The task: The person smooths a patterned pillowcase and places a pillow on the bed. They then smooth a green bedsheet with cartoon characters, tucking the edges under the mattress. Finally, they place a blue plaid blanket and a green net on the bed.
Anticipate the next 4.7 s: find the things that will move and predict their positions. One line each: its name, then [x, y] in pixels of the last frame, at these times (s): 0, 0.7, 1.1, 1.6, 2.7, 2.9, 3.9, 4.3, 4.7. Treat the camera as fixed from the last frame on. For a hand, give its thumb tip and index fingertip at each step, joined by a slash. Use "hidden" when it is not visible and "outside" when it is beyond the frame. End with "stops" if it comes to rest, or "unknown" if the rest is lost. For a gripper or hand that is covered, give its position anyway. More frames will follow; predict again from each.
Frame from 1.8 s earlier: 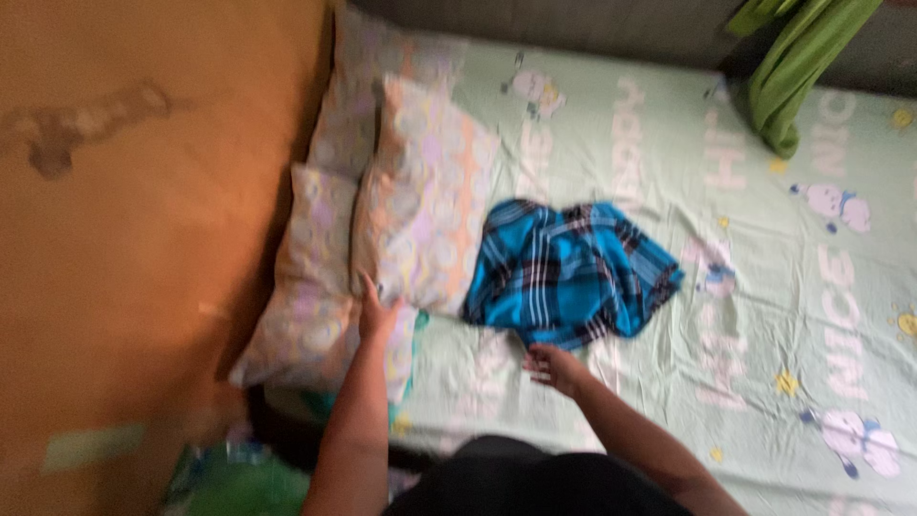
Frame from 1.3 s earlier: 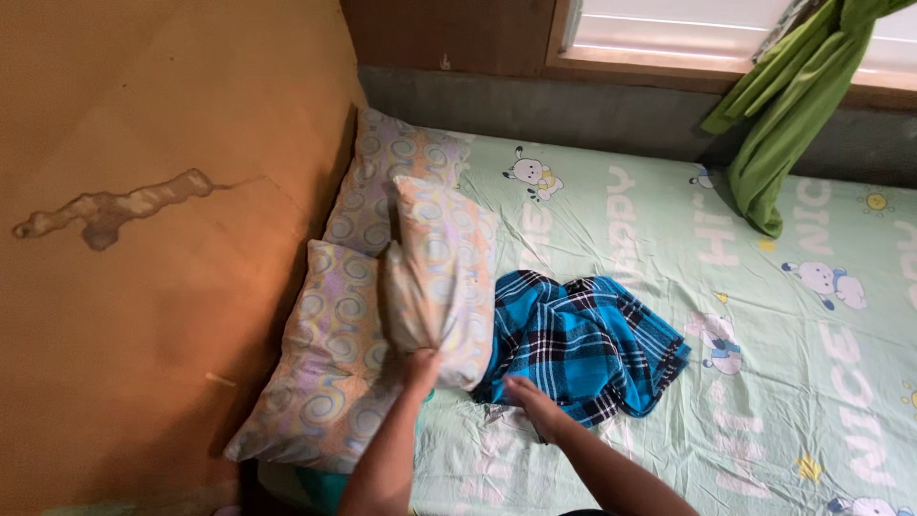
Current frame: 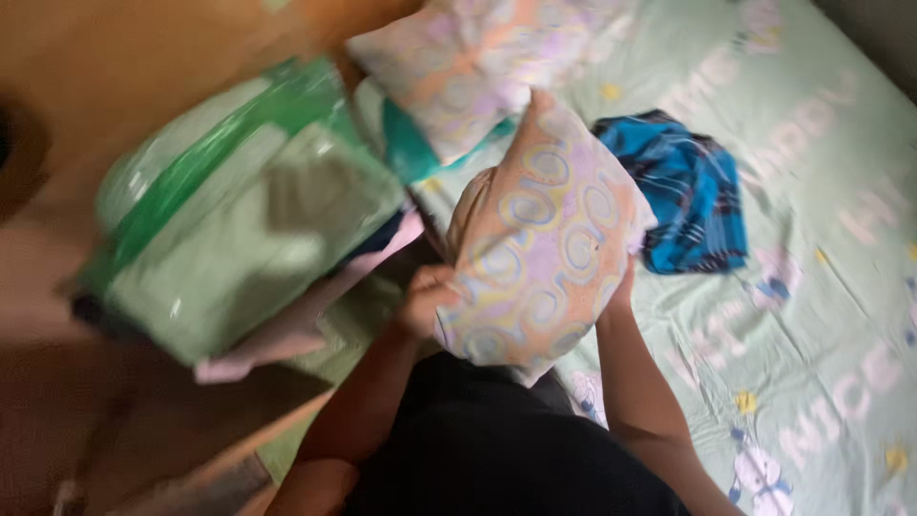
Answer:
pastel swirl-patterned pillow: [542, 236] [321, 158] [243, 153] [208, 169] stops
pastel swirl-patterned pillow: [437, 75] [437, 75] [437, 75] [437, 75] [463, 62] [453, 71] [458, 221] [375, 208] [246, 245]
left hand: [457, 295]/[471, 294] [152, 164]/[97, 150] [258, 192]/[227, 158] [296, 173]/[259, 122] [425, 178]/[423, 198] [405, 166]/[415, 190] [450, 300]/[435, 303] [246, 378]/[257, 370] [118, 362]/[54, 360]
right hand: [629, 240]/[600, 218] [458, 201]/[425, 182] [389, 207]/[399, 196] [315, 146]/[311, 132] [464, 178]/[462, 189] [467, 178]/[468, 184] [505, 269]/[479, 255] [452, 243]/[426, 223] [363, 249]/[345, 230]

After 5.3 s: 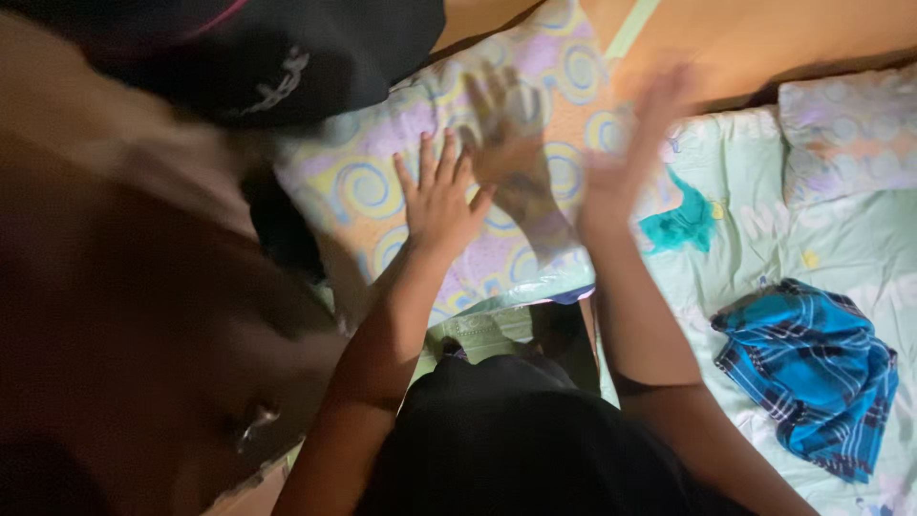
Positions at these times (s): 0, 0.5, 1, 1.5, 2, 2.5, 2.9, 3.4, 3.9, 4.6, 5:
pastel swirl-patterned pillow: [458, 179] [484, 166] [385, 215] stops
pastel swirl-patterned pillow: [853, 136] [853, 136] [853, 136] [853, 136] [861, 77] [822, 153] [815, 262] [714, 231] [482, 179] [419, 157] [417, 153]
left hand: [489, 190]/[465, 154] [484, 174]/[451, 127] [677, 213]/[669, 170] [702, 237]/[709, 205] [707, 195]/[701, 170] [631, 219]/[616, 222] [731, 272]/[733, 227] [555, 222]/[558, 194] [334, 201]/[309, 186] [460, 182]/[447, 138] [591, 308]/[596, 291]
right hand: [594, 155]/[650, 85] [494, 184]/[502, 137] [631, 212]/[659, 181] [675, 221]/[702, 202] [713, 165]/[720, 158] [717, 256]/[722, 255] [802, 313]/[781, 309] [778, 241]/[760, 223] [606, 182]/[639, 185] [511, 208]/[535, 166] [569, 336]/[601, 327]

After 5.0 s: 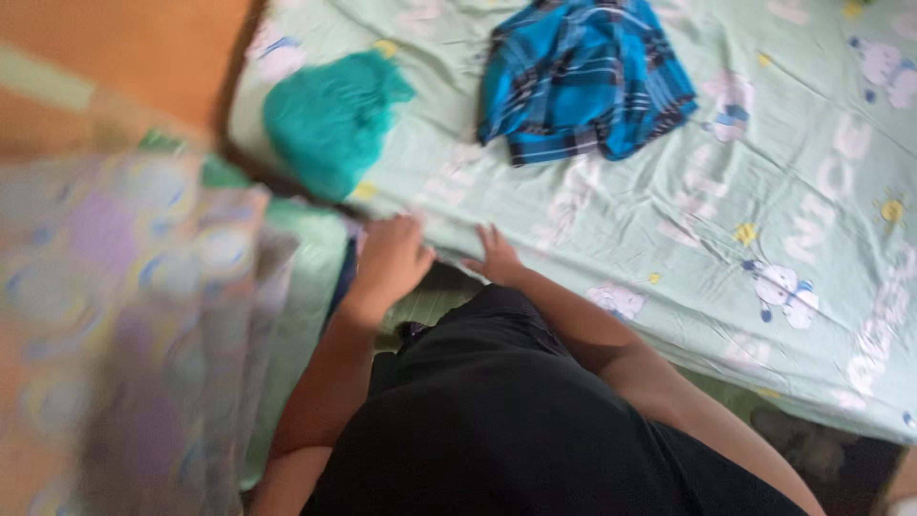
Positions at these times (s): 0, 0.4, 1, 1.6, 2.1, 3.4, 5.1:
blue plaid blanket: [580, 79] [580, 79] [497, 66] [507, 165] [328, 225] [151, 415] [151, 415]
teal green net: [332, 122] [332, 122] [332, 122] [332, 122] [332, 122] [332, 122] [215, 230]
left hand: [430, 252]/[418, 232] [459, 228]/[460, 199] [459, 172]/[451, 167] [502, 183]/[521, 168] [259, 391]/[193, 372] [429, 186]/[417, 156] [294, 382]/[94, 497]
right hand: [461, 261]/[479, 221] [513, 182]/[521, 158] [491, 122]/[488, 142] [558, 107]/[553, 114] [353, 71]/[353, 40] [401, 129]/[391, 98] unknown

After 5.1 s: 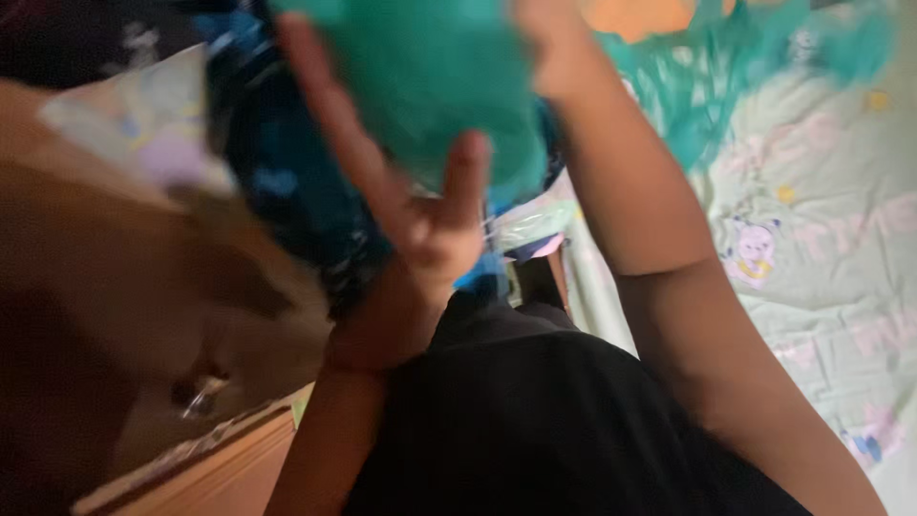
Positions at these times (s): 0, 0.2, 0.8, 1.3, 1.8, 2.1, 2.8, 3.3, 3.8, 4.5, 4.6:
teal green net: [437, 86] [376, 73] [499, 47] stops
green cartoon-print bedsheet: [817, 272] [817, 272] [817, 272] [817, 272] outside outside [866, 152] [792, 113] [745, 110] [738, 134] [739, 128]
left hand: [465, 173]/[324, 92] [416, 125]/[278, 88] [627, 367]/[588, 320] [640, 352]/[666, 337] [619, 336]/[622, 330] [616, 321]/[614, 321] [568, 185]/[568, 179] [553, 116]/[549, 91] [525, 96]/[507, 84] [482, 85]/[460, 79] [498, 101]/[477, 97]

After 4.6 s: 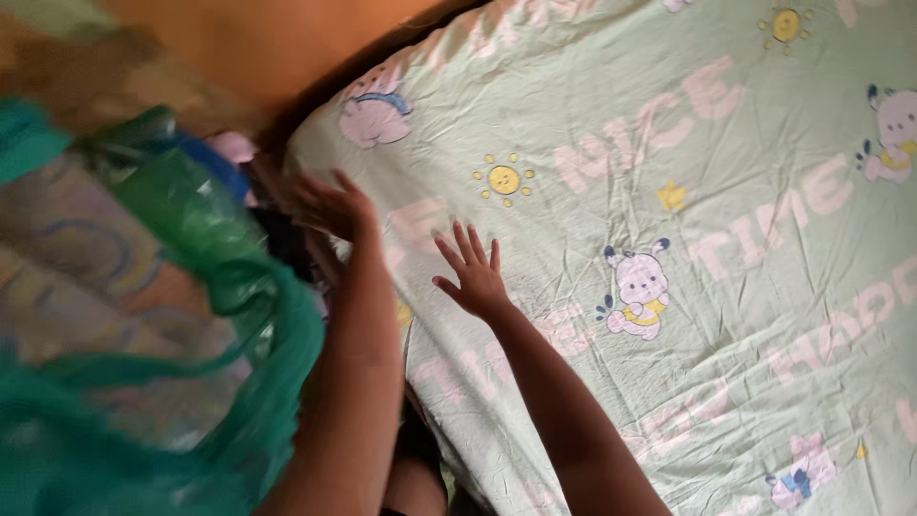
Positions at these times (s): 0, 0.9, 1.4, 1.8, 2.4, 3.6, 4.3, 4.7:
green cartoon-print bedsheet: [673, 280] [705, 408] [708, 435] [743, 478] outside outside outside outside
left hand: [334, 170]/[295, 175] [420, 404]/[421, 400] [558, 498]/[558, 478] outside outside outside outside outside
right hand: [433, 282]/[437, 240] [537, 471]/[548, 448] outside outside outside outside outside outside

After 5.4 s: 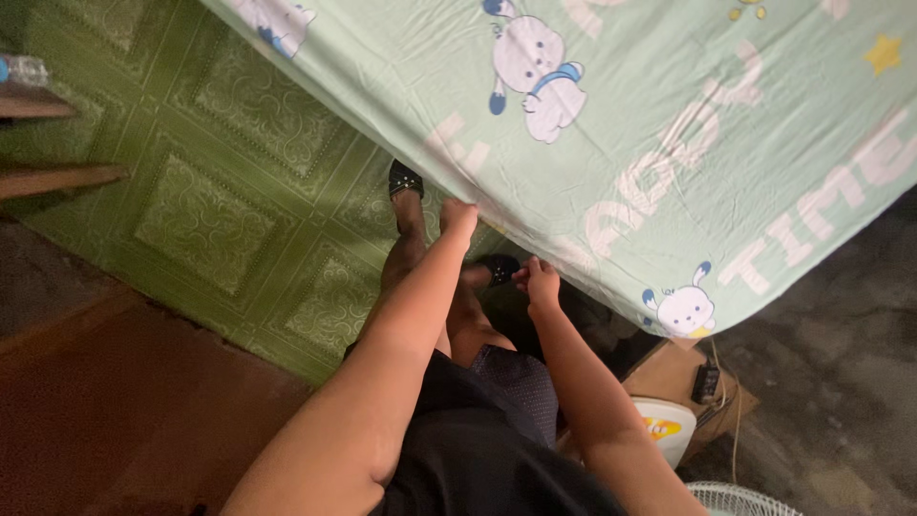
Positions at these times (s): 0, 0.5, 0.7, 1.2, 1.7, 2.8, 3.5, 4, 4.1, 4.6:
green cartoon-print bedsheet: [630, 115] [581, 77] [581, 73] [501, 95] [516, 120] [571, 190] [564, 142] [577, 24] [579, 3] outside
left hand: [474, 208]/[460, 204] [378, 119]/[407, 110] [392, 114]/[424, 106] [457, 133]/[484, 130] [424, 115]/[454, 111] [548, 225]/[571, 230] [365, 176]/[393, 173] [400, 74]/[447, 89] [397, 68]/[431, 89] outside
right hand: [532, 257]/[524, 262] [454, 207]/[447, 196] [499, 198]/[487, 179] [514, 202]/[503, 183] [620, 296]/[624, 267] [592, 340]/[588, 328] [539, 258]/[527, 256] [455, 115]/[444, 109] [474, 96]/[462, 93] outside

